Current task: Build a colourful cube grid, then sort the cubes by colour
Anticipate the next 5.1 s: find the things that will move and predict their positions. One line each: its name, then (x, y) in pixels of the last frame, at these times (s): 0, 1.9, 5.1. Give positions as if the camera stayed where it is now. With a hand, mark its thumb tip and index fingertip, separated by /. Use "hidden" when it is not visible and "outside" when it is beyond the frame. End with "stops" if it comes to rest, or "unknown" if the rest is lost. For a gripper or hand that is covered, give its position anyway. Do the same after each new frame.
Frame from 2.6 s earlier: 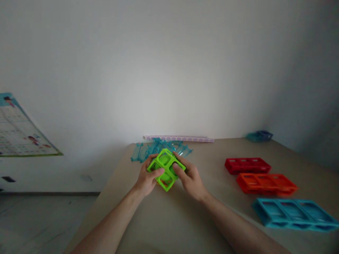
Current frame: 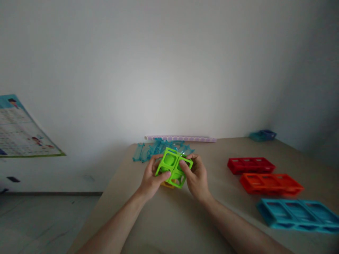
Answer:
green plastic cube block: (174, 168) (135, 109) hidden
left hand: (170, 172)/(162, 157) (131, 112)/(137, 111) unknown
right hand: (182, 160)/(188, 157) (111, 232)/(112, 213) (190, 118)/(192, 112)

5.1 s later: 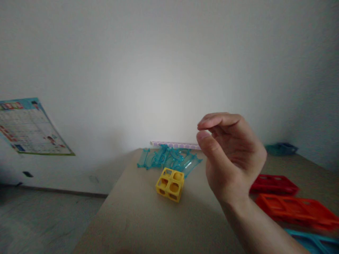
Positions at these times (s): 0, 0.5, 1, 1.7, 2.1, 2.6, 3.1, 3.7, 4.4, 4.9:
yellow plastic cube block: (170, 184) (170, 184) (170, 184) (171, 186) (170, 186) (167, 188) (166, 175) (163, 175) (164, 174) (161, 170)
right hand: (202, 132)/(205, 127) (207, 130)/(209, 127) (188, 135)/(182, 131) (179, 175)/(175, 170) (175, 170)/(171, 167) (173, 168)/(171, 168) (164, 165)/(167, 169) (172, 168)/(171, 163) (176, 163)/(172, 165) (173, 159)/(175, 150)

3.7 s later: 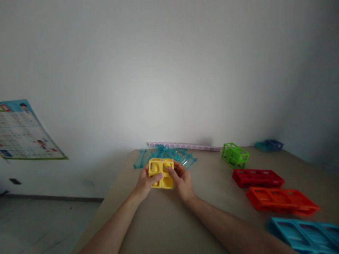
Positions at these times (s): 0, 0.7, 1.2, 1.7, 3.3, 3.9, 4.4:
yellow plastic cube block: (161, 174) (161, 173) (157, 169) (153, 166) (149, 171) (157, 167) (156, 166)
left hand: (164, 173)/(161, 163) (160, 173)/(159, 163) (154, 166)/(155, 156) (146, 162)/(154, 159) (145, 158)/(150, 159) (143, 158)/(147, 156) (141, 158)/(145, 154)
right hand: (170, 166)/(169, 162) (173, 161)/(169, 163) (170, 157)/(172, 149) (166, 162)/(172, 152) (163, 177)/(166, 160) (175, 164)/(161, 166) (175, 163)/(161, 166)

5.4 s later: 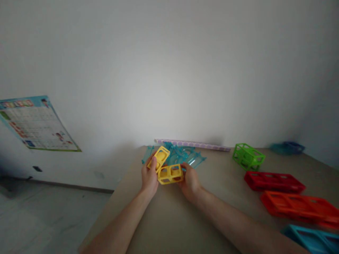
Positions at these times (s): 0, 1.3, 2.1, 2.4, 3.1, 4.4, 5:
yellow plastic cube block: (165, 167) (170, 161) (165, 169) (166, 170) (166, 165) stops
left hand: (155, 156)/(158, 156) (161, 160)/(162, 157) (161, 162)/(164, 160) (161, 162)/(165, 159) (163, 161)/(159, 157) (164, 164)/(158, 157) (165, 164)/(160, 158)
right hand: (180, 163)/(178, 164) (183, 154)/(176, 154) (175, 157)/(173, 161) (174, 155)/(171, 163) (168, 162)/(169, 162) (176, 168)/(178, 166) (175, 175)/(167, 168)

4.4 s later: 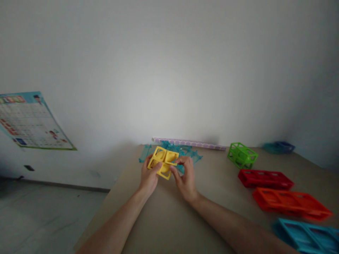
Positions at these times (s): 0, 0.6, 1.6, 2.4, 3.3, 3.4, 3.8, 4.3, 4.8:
yellow plastic cube block: (164, 162) (162, 163) (161, 162) (163, 166) (173, 155) (189, 140) (220, 155) (223, 154) (223, 154)
left hand: (161, 162)/(155, 156) (161, 162)/(156, 157) (160, 159)/(156, 155) (164, 164)/(158, 156) (164, 164)/(160, 151) (162, 162)/(160, 151) (162, 162)/(163, 156) (162, 161)/(162, 160) (161, 161)/(161, 160)
right hand: (172, 166)/(175, 164) (171, 173)/(164, 166) (176, 170)/(162, 162) (178, 174)/(166, 171) (177, 152)/(179, 143) (193, 141)/(198, 132) (221, 148)/(229, 145) (205, 147)/(201, 139) (188, 157)/(189, 155)

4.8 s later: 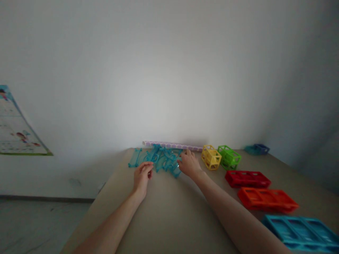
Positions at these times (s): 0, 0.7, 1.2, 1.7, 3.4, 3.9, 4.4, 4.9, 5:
translucent blue straight track piece: (178, 169) (180, 170) (189, 173) (193, 182) hidden hidden hidden hidden hidden
left hand: (153, 165)/(153, 165) (168, 180)/(172, 173) (169, 180)/(173, 175) (171, 180)/(175, 172) unknown
right hand: (179, 160)/(180, 158) (181, 162)/(180, 162) (190, 164)/(190, 157) (173, 168)/(173, 161) (163, 173)/(164, 156) (160, 175)/(161, 163) (160, 174)/(159, 168) (170, 166)/(166, 172) (170, 166)/(166, 173)

